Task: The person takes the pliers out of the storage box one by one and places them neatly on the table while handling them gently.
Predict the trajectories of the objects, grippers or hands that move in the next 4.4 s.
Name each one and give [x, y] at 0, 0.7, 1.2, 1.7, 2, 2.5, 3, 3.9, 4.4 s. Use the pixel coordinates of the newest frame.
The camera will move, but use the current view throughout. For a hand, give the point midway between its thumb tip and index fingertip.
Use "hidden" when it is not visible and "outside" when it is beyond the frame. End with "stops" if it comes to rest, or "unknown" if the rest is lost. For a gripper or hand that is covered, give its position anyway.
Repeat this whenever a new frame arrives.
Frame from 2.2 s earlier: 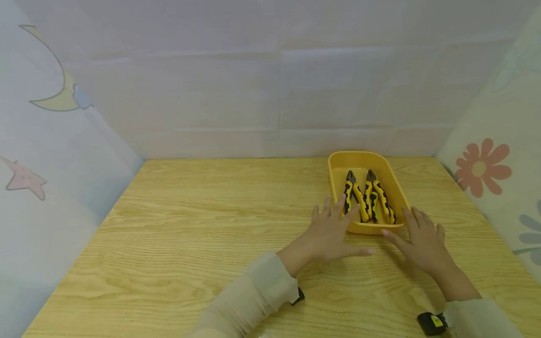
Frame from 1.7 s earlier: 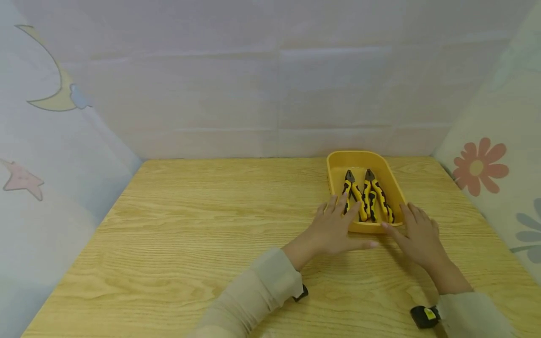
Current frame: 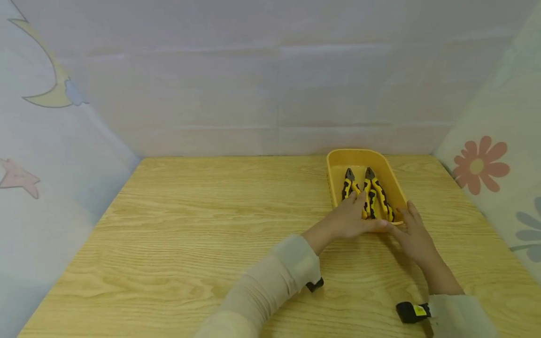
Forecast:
left hand: [383, 205] [378, 204] [377, 202] [374, 209] [372, 218] [367, 214] [367, 212] [367, 210] [366, 206]

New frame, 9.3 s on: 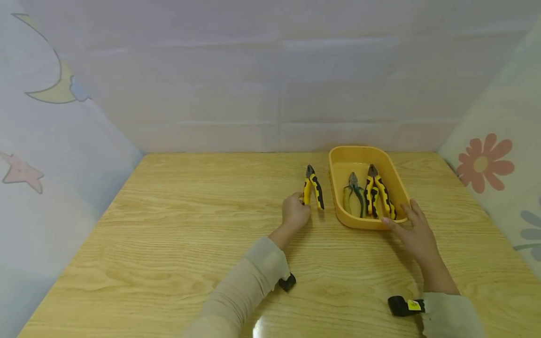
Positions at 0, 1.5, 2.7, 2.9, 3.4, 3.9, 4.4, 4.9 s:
left hand: [311, 200] [311, 207] [314, 209] [316, 211] [318, 211] stops

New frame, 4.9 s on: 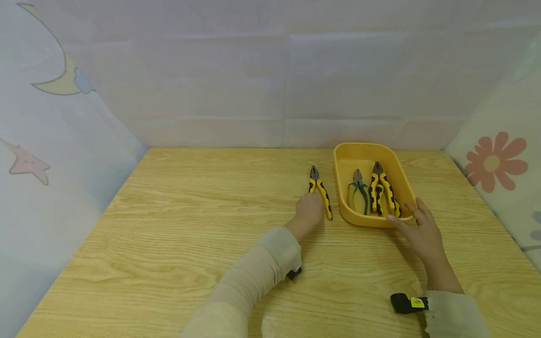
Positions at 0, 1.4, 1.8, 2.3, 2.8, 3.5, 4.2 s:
left hand: [324, 208] [340, 194] [350, 193] [363, 194] [371, 196] [374, 198] [378, 198]

